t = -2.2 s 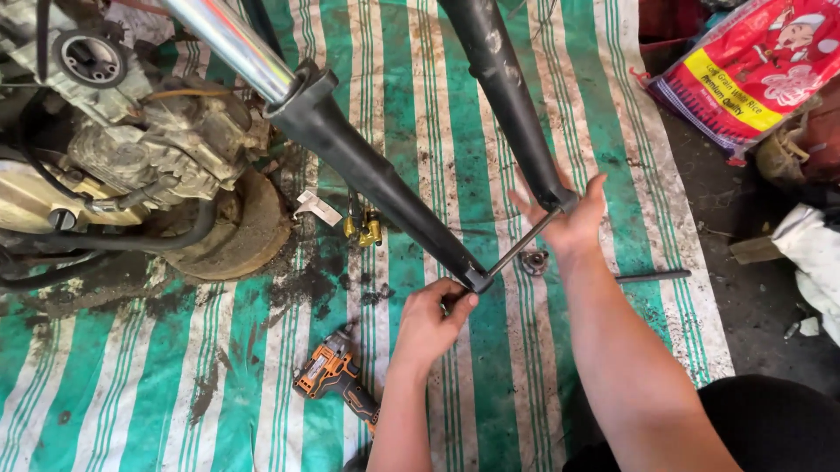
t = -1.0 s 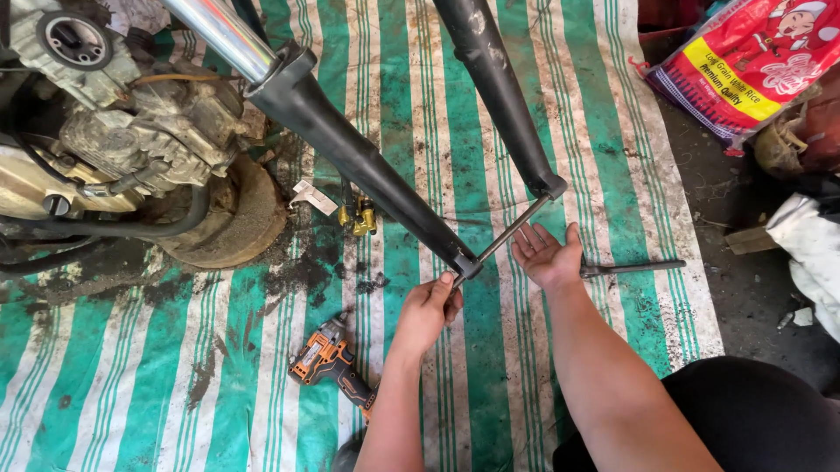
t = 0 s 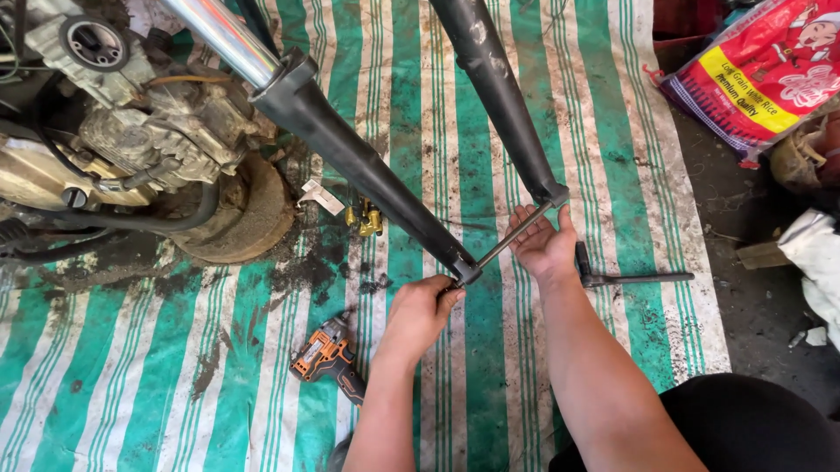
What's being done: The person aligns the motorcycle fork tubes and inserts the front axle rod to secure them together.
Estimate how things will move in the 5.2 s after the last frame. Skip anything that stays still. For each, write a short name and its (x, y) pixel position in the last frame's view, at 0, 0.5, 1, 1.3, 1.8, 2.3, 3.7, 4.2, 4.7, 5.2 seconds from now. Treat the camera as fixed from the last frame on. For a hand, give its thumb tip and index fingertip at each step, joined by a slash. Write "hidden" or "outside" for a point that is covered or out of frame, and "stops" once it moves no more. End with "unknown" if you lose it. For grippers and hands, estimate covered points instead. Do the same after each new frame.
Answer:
left hand: (459, 294)/(454, 298) (466, 286)/(462, 301) (454, 284)/(465, 307) (453, 284)/(464, 304) (449, 280)/(459, 301) (449, 279)/(460, 299) (444, 272)/(450, 290) (451, 276)/(455, 280) (437, 269)/(452, 290) (444, 267)/(458, 294)
right hand: (569, 203)/(533, 205) (562, 223)/(530, 229) (581, 191)/(534, 186) (591, 190)/(539, 183) (580, 237)/(542, 241) (591, 212)/(542, 205) (520, 450)/(531, 419) (516, 471)/(522, 438) outside/(515, 438) (521, 281)/(498, 293)

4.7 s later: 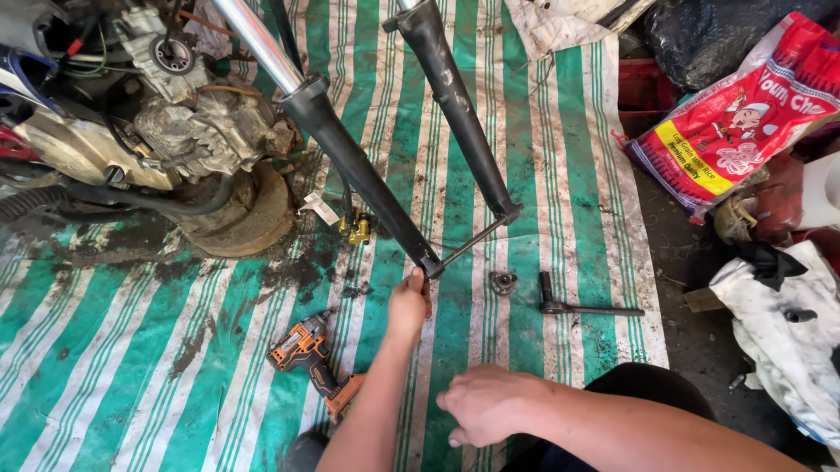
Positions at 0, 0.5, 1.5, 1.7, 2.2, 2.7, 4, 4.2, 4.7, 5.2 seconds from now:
black and chrome fork leg: (344, 155) (344, 155) (359, 158) (350, 154) (350, 154) (350, 154) (350, 154) (350, 154) (350, 154) (358, 167)
left hand: (415, 269)/(426, 288) (421, 268)/(432, 293) (424, 270)/(433, 294) (425, 274)/(437, 296) (422, 270)/(434, 293) (413, 264)/(429, 287) (421, 270)/(432, 289) (421, 270)/(434, 285) (413, 238)/(389, 241) (417, 211)/(411, 209)
right hand: (458, 442)/(465, 415) (491, 291)/(470, 303) (475, 242)/(434, 235) (494, 295)/(459, 301) (463, 289)/(446, 301) (460, 310)/(452, 323) (462, 313)/(455, 322) (455, 290)/(443, 297) (449, 277)/(437, 281) (429, 296)/(422, 278)

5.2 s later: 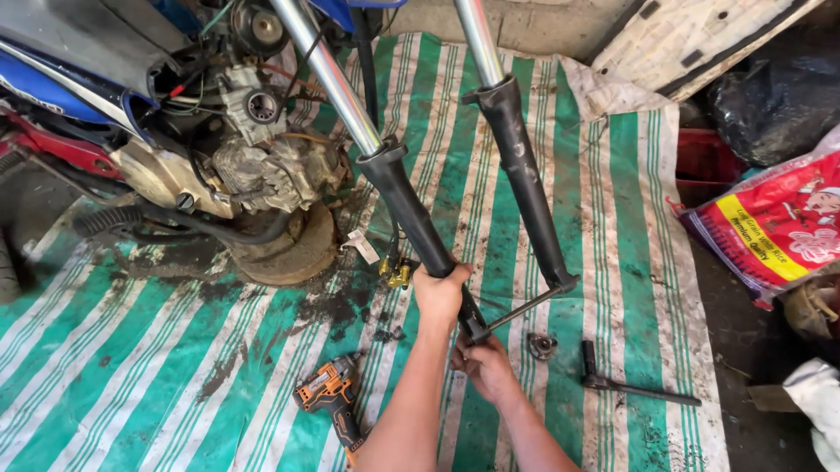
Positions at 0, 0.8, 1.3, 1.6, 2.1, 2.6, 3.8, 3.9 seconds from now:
left hand: (466, 267)/(459, 264) (463, 264)/(455, 268) (474, 268)/(459, 270) (471, 267)/(456, 266) (471, 270)/(457, 268) (475, 273)/(462, 273) (442, 299)/(433, 305) (451, 318)/(450, 331)
right hand: (467, 353)/(461, 332) (457, 337)/(464, 319) (461, 338)/(462, 323) (513, 327)/(496, 322) (499, 297)/(474, 299) (509, 308)/(478, 296) (585, 342)/(591, 341) (624, 316)/(628, 319)

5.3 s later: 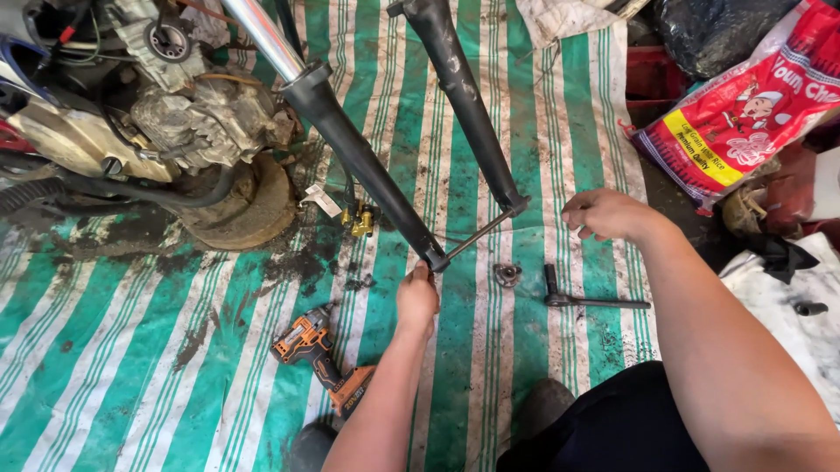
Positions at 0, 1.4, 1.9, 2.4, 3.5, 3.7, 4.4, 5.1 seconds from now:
left hand: (419, 266)/(433, 277) (401, 264)/(414, 292) (433, 273)/(431, 281) (426, 272)/(432, 288) (427, 277)/(429, 293) (426, 276)/(431, 295) (433, 277)/(436, 297) (433, 279)/(439, 299)
right hand: (571, 218)/(569, 214) (576, 214)/(576, 209) (578, 224)/(575, 213) (519, 229)/(520, 196) (485, 217)/(495, 217) (491, 216)/(499, 217) (498, 205)/(506, 205) (497, 211)/(506, 209)

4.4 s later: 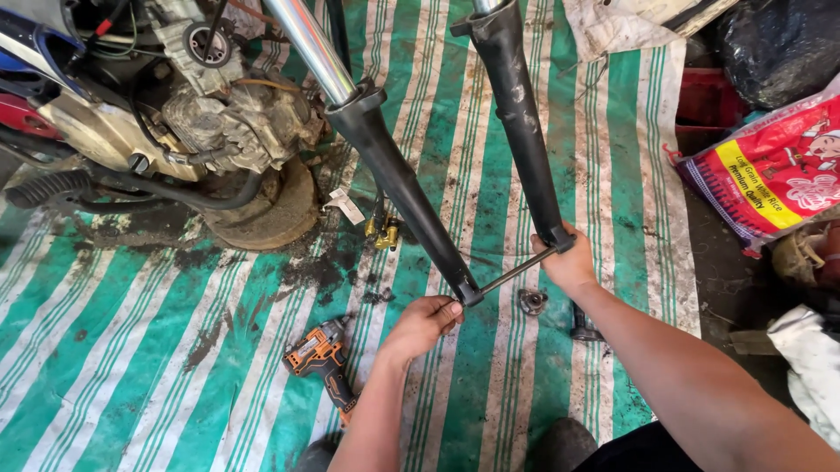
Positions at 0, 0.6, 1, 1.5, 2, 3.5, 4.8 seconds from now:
right hand: (533, 232)/(541, 233) (530, 237)/(541, 236) (533, 245)/(538, 245) stops

